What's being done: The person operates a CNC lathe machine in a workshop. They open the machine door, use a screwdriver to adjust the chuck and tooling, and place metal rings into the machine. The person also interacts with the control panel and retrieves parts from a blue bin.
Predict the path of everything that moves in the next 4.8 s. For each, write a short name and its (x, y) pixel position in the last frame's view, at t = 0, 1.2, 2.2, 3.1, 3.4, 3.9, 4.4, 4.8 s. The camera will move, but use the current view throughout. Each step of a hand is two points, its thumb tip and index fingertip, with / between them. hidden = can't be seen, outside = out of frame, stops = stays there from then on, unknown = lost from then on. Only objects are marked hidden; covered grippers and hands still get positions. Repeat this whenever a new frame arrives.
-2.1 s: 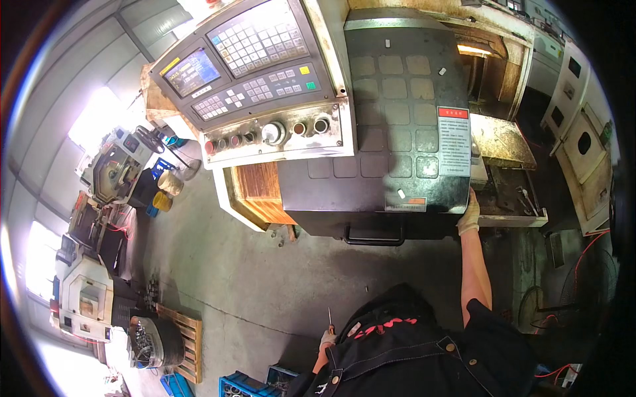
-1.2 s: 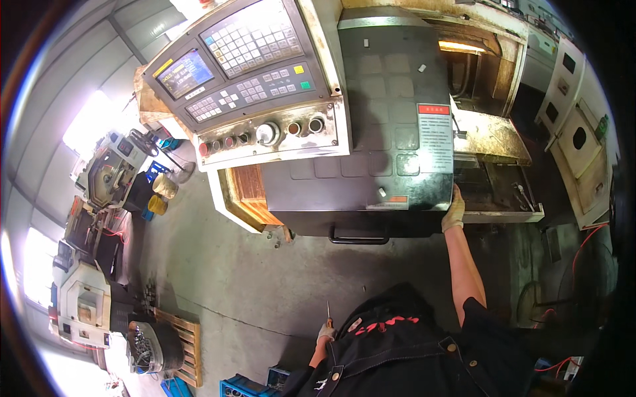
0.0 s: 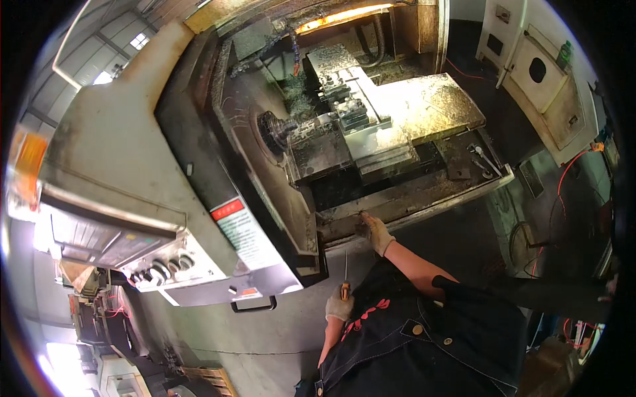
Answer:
orange-handled screwdriver: (345, 284) (348, 240) (345, 249) (340, 237) (326, 196) (302, 158) (304, 160) (310, 195)
small metal ring: hidden (321, 128) (340, 202) (323, 145) (320, 139) (315, 129) (310, 120) (306, 119)
left hand: (350, 295)/(343, 286) (355, 251)/(346, 248) (352, 256)/(344, 252) (348, 245)/(338, 240) (334, 208)/(323, 205) (306, 172)/(299, 172) (311, 172)/(306, 172) (323, 203)/(312, 205)
right hand: (364, 214)/(357, 214) (309, 146)/(317, 143) (347, 214)/(344, 206) (318, 160)/(321, 154) (296, 124)/(305, 118) (300, 129)/(299, 130) (303, 132)/(304, 133) (297, 133)/(298, 129)

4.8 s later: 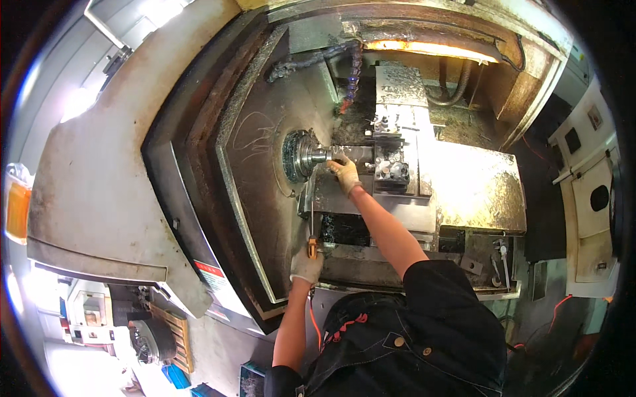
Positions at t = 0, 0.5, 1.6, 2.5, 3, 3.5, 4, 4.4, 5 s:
orange-handled screwdriver: (312, 239) (307, 283) (181, 316) (189, 313) (192, 312) (292, 362) (302, 381) (300, 396) outside
dark sliding lathe door with clean warning label: (191, 223) (191, 223) (191, 223) (204, 239) (206, 239) (207, 379) outside outside hidden
small metal ring: (338, 159) (333, 153) (326, 154) (321, 161) (321, 161) hidden hidden hidden hidden
small metal ring: hidden hidden hidden hidden hidden hidden hidden (275, 332) outside
left hand: (320, 254)/(310, 249) (315, 291)/(310, 283) (185, 308)/(171, 290) (195, 318)/(174, 298) (202, 320)/(175, 297) (302, 367)/(297, 363) (311, 389)/(308, 386) outside outside
right hand: (326, 162)/(329, 157) (327, 162)/(331, 145) (330, 156)/(334, 146) (293, 315)/(289, 300) (276, 328)/(274, 306) (342, 345)/(344, 322) (412, 310)/(412, 305) (268, 331)/(268, 330) outside

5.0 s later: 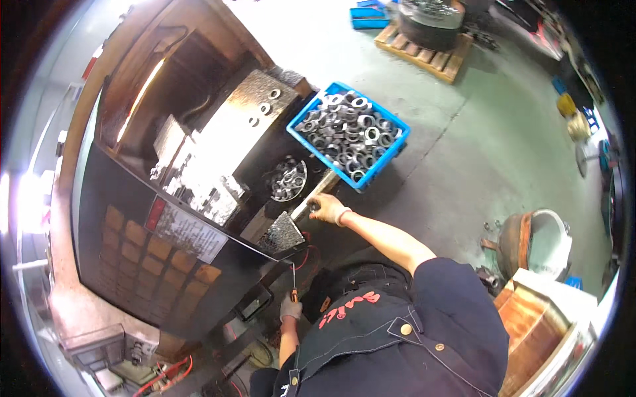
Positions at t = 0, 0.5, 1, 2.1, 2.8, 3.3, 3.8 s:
orange-handled screwdriver: (294, 289) (301, 345) (289, 321) (307, 306) (307, 327) (283, 315) (211, 276)
dark sliding lathe door with stained grid window: (159, 253) (159, 253) (159, 253) (159, 253) (149, 261) (145, 279) (123, 296)
small metal ring: (313, 205) (287, 170) hidden hidden hidden hidden hidden
small metal ring: hidden hidden (313, 168) (321, 140) hidden hidden (198, 242)
left hand: (298, 303)/(290, 293) (312, 344)/(303, 343) (290, 319)/(289, 316) (321, 305)/(308, 304) (317, 327)/(309, 327) (291, 320)/(286, 314) (221, 279)/(215, 277)
right hand: (311, 215)/(309, 203) (288, 180)/(285, 171) (309, 172)/(314, 166) (320, 133)/(320, 136) (253, 252)/(250, 257) (217, 288)/(218, 291) (198, 245)/(199, 245)

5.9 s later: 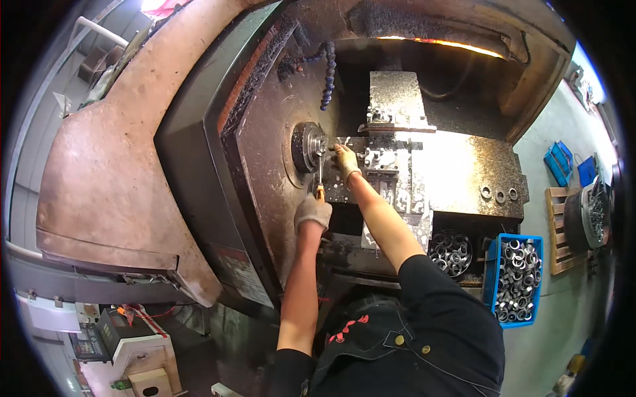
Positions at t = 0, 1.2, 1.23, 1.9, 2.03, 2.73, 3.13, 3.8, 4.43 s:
orange-handled screwdriver: (320, 186) (322, 217) (323, 215) (320, 212) (320, 212) (321, 194) (319, 195) (324, 191) (322, 262)
small metal ring: (338, 148) (343, 142) (345, 144) (347, 129) (340, 142) (338, 147) (336, 147) (333, 151) (328, 146)
left hand: (322, 204)/(317, 202) (328, 230)/(323, 221) (328, 230)/(323, 221) (326, 223)/(322, 219) (327, 223)/(323, 218) (323, 212)/(316, 208) (321, 211)/(315, 208) (323, 210)/(317, 205) (329, 271)/(323, 262)
right hand: (334, 145)/(332, 146) (331, 149)/(335, 144) (333, 150)/(337, 147) (333, 137)/(339, 134) (330, 149)/(336, 142) (332, 146)/(336, 144) (330, 144)/(328, 144) (326, 149)/(326, 149) (323, 152)/(325, 143)

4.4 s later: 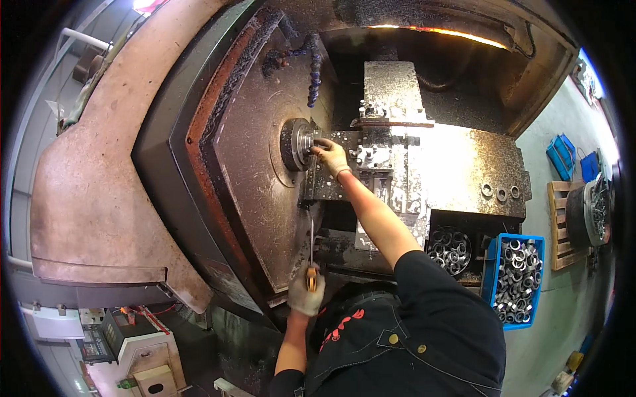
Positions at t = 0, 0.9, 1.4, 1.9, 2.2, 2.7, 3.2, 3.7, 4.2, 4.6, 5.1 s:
orange-handled screwdriver: (312, 266) (189, 348) (180, 315) (178, 315) (180, 305) (196, 300) (242, 325) (355, 359) outside outside outside
dark sliding lathe door with stained grid window: (179, 194) (179, 194) (179, 194) (179, 194) (179, 194) (206, 227) (229, 244) (323, 245) (323, 245) (323, 245) hidden
small metal ring: hidden hidden hidden hidden hidden hidden hidden (418, 375) outside outside outside
left hand: (320, 276)/(314, 266) (208, 344)/(196, 338) (187, 311)/(172, 301) (186, 312)/(169, 301) (187, 307)/(170, 295) (201, 305)/(187, 294) (258, 337)/(247, 319) (343, 366)/(354, 360) outside/(389, 396) outside (366, 396)/(371, 396)
right hand: (312, 150)/(314, 141) (315, 141)/(319, 142) (316, 147)/(318, 136) (315, 151)/(318, 140) (320, 153)/(319, 138) (308, 332)/(301, 314) (309, 334)/(308, 311) (428, 371)/(430, 363) outside outside outside

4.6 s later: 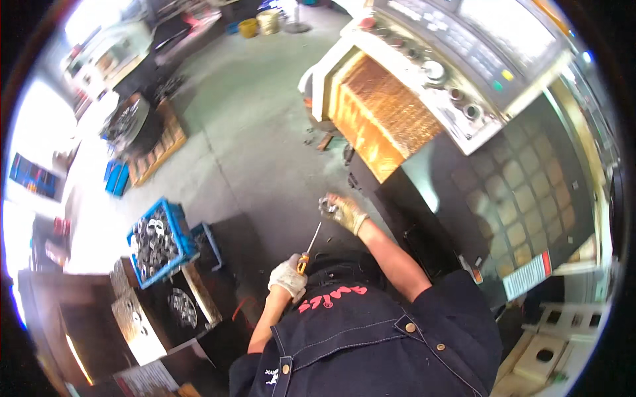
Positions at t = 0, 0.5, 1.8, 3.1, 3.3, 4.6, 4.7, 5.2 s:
orange-handled screwdriver: (307, 254) (334, 283) (297, 255) (287, 235) (282, 237) stops
dark sliding lathe door with clean warning label: (512, 203) (512, 203) (510, 205) (504, 201) (505, 199) (498, 196) (499, 195) (493, 182)
small metal ring: (327, 206) (364, 251) hidden hidden hidden hidden hidden hidden
left hand: (302, 275)/(300, 262) (321, 298)/(324, 288) (294, 268)/(290, 263) (281, 248)/(279, 242) (278, 249)/(275, 243) (277, 255)/(273, 247) (278, 254)/(274, 247) (282, 253)/(278, 246)
right hand: (331, 195)/(328, 199) (368, 240)/(363, 244) (491, 300)/(491, 288) (494, 313)/(492, 304) (494, 312)/(492, 302) (495, 308)/(493, 302) (494, 309)/(494, 302) (486, 295)/(487, 288)

